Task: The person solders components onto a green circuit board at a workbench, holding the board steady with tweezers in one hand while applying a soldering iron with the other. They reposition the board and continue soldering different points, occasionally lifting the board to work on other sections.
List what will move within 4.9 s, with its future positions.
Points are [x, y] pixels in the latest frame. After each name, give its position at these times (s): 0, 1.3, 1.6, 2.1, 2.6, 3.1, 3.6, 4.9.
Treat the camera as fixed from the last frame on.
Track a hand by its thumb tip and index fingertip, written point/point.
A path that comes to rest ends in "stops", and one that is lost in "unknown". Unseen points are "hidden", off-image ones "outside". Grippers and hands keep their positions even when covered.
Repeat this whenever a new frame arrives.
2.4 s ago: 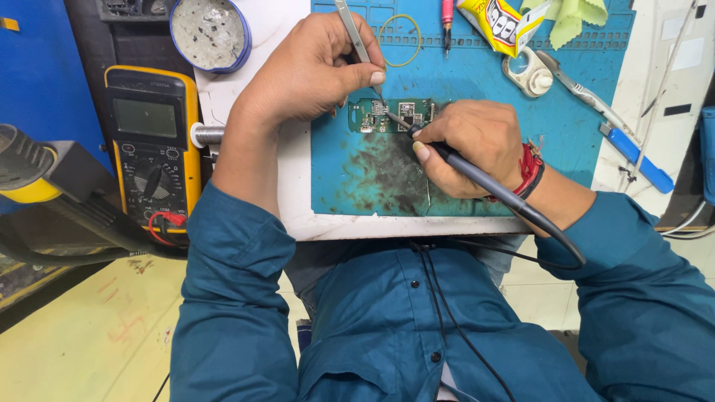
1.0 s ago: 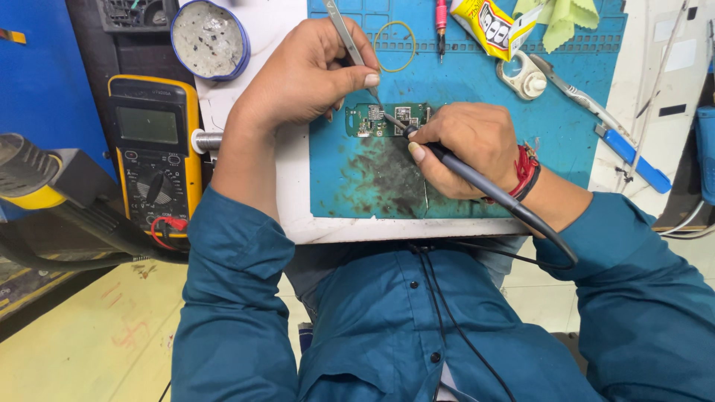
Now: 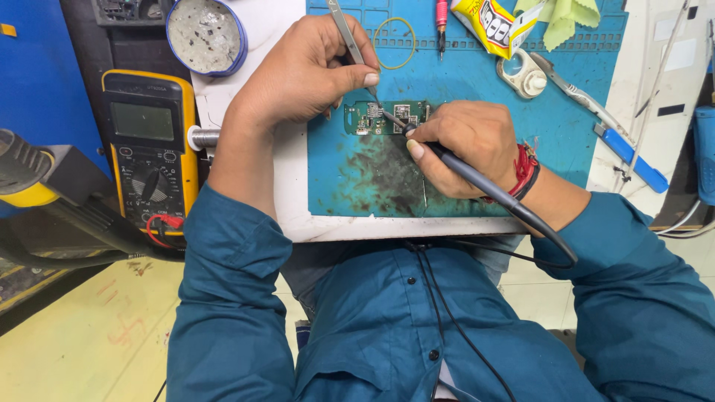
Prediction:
grey soldering iron: [469, 173] [470, 145] stops
right hand: [413, 142]/[419, 138] [413, 131]/[423, 122] stops

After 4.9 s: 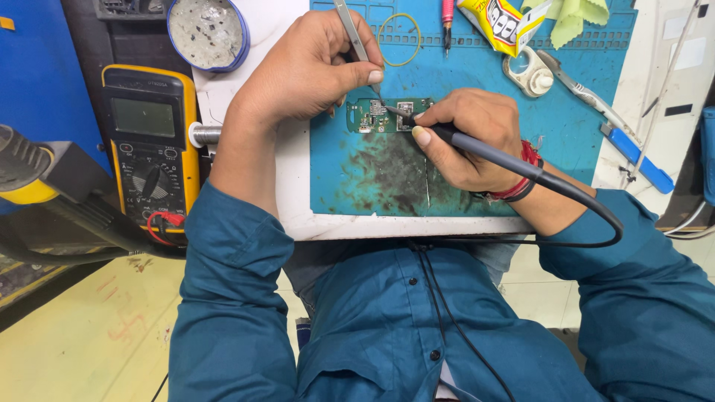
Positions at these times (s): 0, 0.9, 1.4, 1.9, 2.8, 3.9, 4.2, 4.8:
grey soldering iron: [475, 146] [473, 149] [475, 149] [474, 149] [473, 152] [473, 152] [472, 154] [470, 163]

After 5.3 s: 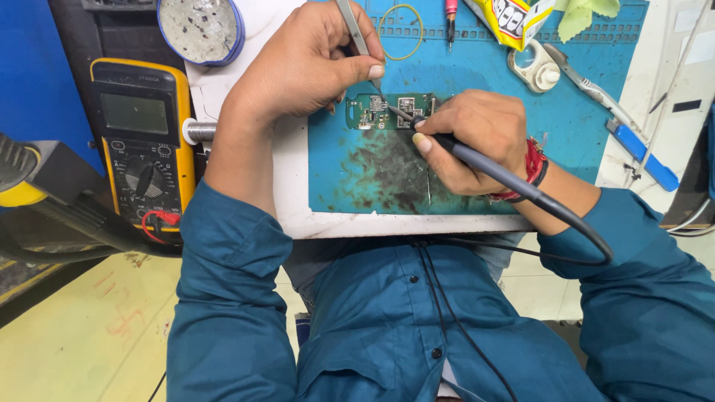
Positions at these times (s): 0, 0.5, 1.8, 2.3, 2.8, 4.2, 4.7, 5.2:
metal tweezers: [359, 40] [359, 40] [310, 72] [318, 70] [325, 75] stops
grey soldering iron: [476, 160] [475, 160] [476, 138] [489, 154] [490, 156] [482, 172] stops
left hand: [378, 69]/[374, 58] [378, 70]/[374, 59] [364, 81]/[354, 72] [371, 84]/[357, 76] [376, 88]/[360, 80] stops
right hand: [417, 136]/[424, 128] [416, 137]/[425, 129] [433, 116]/[460, 75] [434, 129]/[443, 116] [432, 132]/[442, 126] [421, 137]/[431, 127] stops

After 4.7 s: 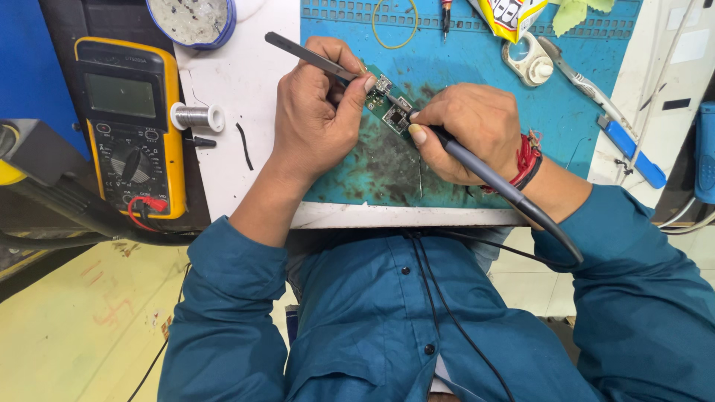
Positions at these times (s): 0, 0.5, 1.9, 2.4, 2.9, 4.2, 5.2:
grey soldering iron: [473, 163] [472, 162] [475, 158] [475, 158] [482, 148] [478, 146] [478, 144]
right hand: [416, 126]/[424, 119] [416, 125]/[424, 120] [417, 122]/[426, 119] [419, 121]/[426, 117] [427, 112]/[437, 104] [412, 121]/[426, 113] [414, 118]/[427, 110]

